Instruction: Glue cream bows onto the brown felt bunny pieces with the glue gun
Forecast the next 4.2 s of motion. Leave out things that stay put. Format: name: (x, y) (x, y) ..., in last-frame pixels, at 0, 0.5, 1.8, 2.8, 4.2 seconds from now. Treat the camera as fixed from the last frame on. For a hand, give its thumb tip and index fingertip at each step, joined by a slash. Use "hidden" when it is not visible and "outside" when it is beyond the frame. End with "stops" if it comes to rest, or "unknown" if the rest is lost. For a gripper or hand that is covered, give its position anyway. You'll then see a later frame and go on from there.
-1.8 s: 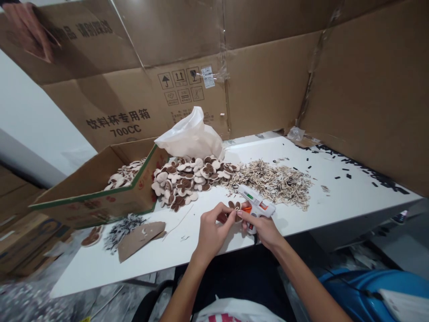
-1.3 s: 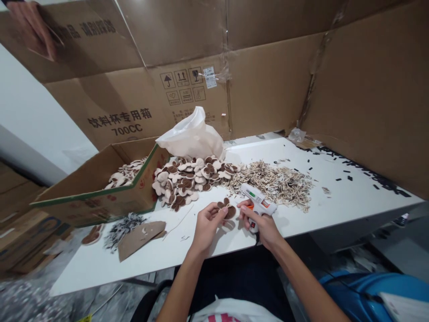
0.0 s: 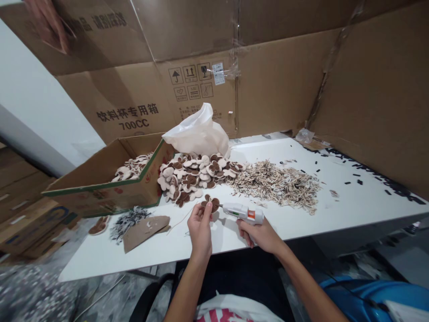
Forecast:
white hot glue gun: (247, 215) (248, 215) (246, 215) (258, 209) (265, 202)
brown felt bunny piece: (211, 204) (211, 204) (211, 204) (209, 203) (243, 213)
left hand: (211, 203)/(211, 206) (211, 203)/(210, 207) (210, 203)/(210, 206) (209, 203)/(209, 206) (244, 216)/(242, 210)
right hand: (237, 222)/(243, 235) (238, 223)/(244, 235) (238, 224)/(242, 233) (245, 210)/(239, 212) (247, 207)/(248, 210)

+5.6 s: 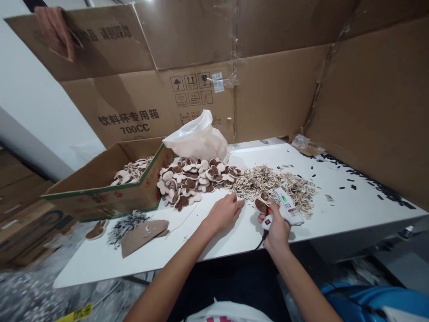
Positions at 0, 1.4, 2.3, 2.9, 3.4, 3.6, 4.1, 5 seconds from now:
white hot glue gun: (286, 207) (284, 205) (269, 206) (267, 205) stops
brown felt bunny piece: (262, 204) (262, 204) (246, 210) (245, 209) (243, 210) (242, 209) (241, 211) (239, 212)
left hand: (241, 209)/(244, 207) (247, 211)/(247, 213) (243, 221)/(245, 220) (244, 218)/(242, 216) (243, 217)/(239, 219) (241, 217)/(236, 217) (245, 217)/(243, 220) (243, 216)/(241, 224)
right hand: (268, 200)/(269, 205) (267, 199)/(268, 203) (252, 202)/(251, 206) (250, 203)/(249, 207) (249, 204)/(247, 207) (249, 204)/(248, 207) (249, 205)/(248, 208) (247, 207)/(247, 210)

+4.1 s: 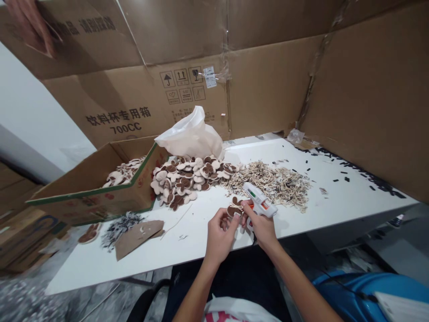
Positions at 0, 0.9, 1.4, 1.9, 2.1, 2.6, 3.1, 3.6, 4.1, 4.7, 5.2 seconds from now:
left hand: (239, 214)/(237, 218) (237, 213)/(235, 221) (236, 216)/(236, 220) (230, 213)/(231, 221) stops
right hand: (243, 202)/(242, 206) (241, 205)/(241, 207) (241, 204)/(242, 207) (239, 205)/(239, 210) (238, 205)/(239, 210) (237, 208)/(237, 213) (238, 205)/(238, 208) (237, 207)/(237, 212) stops

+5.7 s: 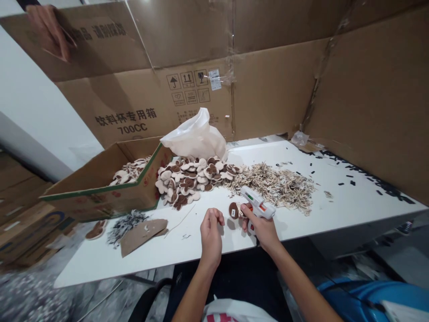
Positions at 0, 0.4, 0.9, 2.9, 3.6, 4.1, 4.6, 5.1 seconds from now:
white hot glue gun: (259, 204) (259, 203) (259, 204) (259, 205) (259, 203) (257, 205) (248, 210) (243, 216)
brown felt bunny piece: (235, 210) (235, 209) (235, 210) (71, 152) hidden hidden hidden hidden
brown felt bunny piece: hidden hidden hidden hidden (177, 204) (216, 205) stops
left hand: (212, 209)/(220, 222) (218, 211)/(224, 227) (222, 211)/(222, 209) (83, 165)/(74, 179) (182, 206)/(178, 207) (220, 205)/(217, 202) (213, 207)/(208, 204) (214, 209)/(211, 206)
right hand: (241, 205)/(244, 210) (242, 205)/(245, 210) (243, 204)/(244, 210) (243, 205)/(241, 211) (244, 205)/(242, 212) (243, 206)/(238, 219) (235, 215)/(235, 228) (235, 223)/(237, 234)

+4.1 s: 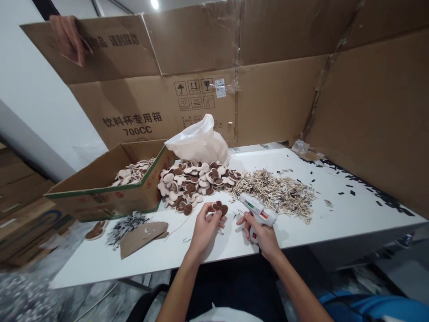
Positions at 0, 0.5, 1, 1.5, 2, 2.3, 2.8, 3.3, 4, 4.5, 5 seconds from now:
white hot glue gun: (259, 211) (251, 216) (246, 221) (246, 221) (246, 221) (247, 222) (245, 221) (261, 214) (293, 209) (297, 211) (267, 207)
brown felt bunny piece: (219, 209) (215, 207) (217, 209) (216, 210) (216, 210) (217, 210) (217, 209) (218, 208) (266, 198) (272, 198) (244, 209)
left hand: (223, 209)/(220, 207) (215, 211)/(211, 208) (217, 214)/(214, 210) (217, 214)/(213, 210) (217, 214)/(213, 211) (217, 213)/(213, 210) (215, 214)/(212, 210) (216, 211)/(213, 208) (256, 207)/(258, 205) (254, 215)/(257, 217) (231, 209)/(230, 209)
right hand: (245, 212)/(240, 224) (238, 220)/(238, 233) (237, 228)/(240, 239) (238, 229)/(240, 240) (238, 230)/(240, 241) (238, 230)/(240, 240) (237, 228)/(240, 238) (248, 215)/(244, 216) (269, 203)/(271, 206) (275, 202)/(276, 209) (249, 208)/(252, 213)

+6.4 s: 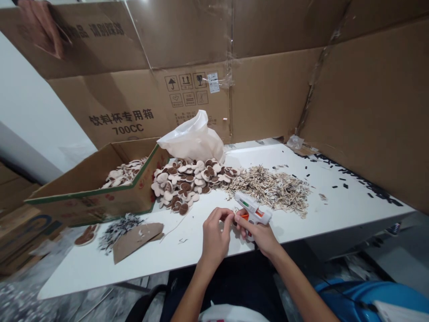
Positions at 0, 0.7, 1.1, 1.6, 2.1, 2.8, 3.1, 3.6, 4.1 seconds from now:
white hot glue gun: (253, 210) (257, 209) (257, 207) (259, 207) (255, 209) (262, 206) (268, 203) (261, 207) (262, 206)
left hand: (233, 215)/(236, 218) (188, 208)/(189, 207) (125, 225)/(130, 218) (180, 213)/(181, 215) (236, 211)/(235, 213) (233, 211)/(229, 211) (231, 212)/(228, 212) (234, 228)/(236, 227) (232, 218)/(234, 219)
right hand: (237, 215)/(238, 220) (239, 214)/(240, 217) (240, 214)/(241, 216) (241, 213)/(243, 215) (237, 216)/(238, 219) (243, 209)/(242, 213) (249, 204)/(250, 206) (243, 207)/(244, 209) (242, 209)/(245, 207)

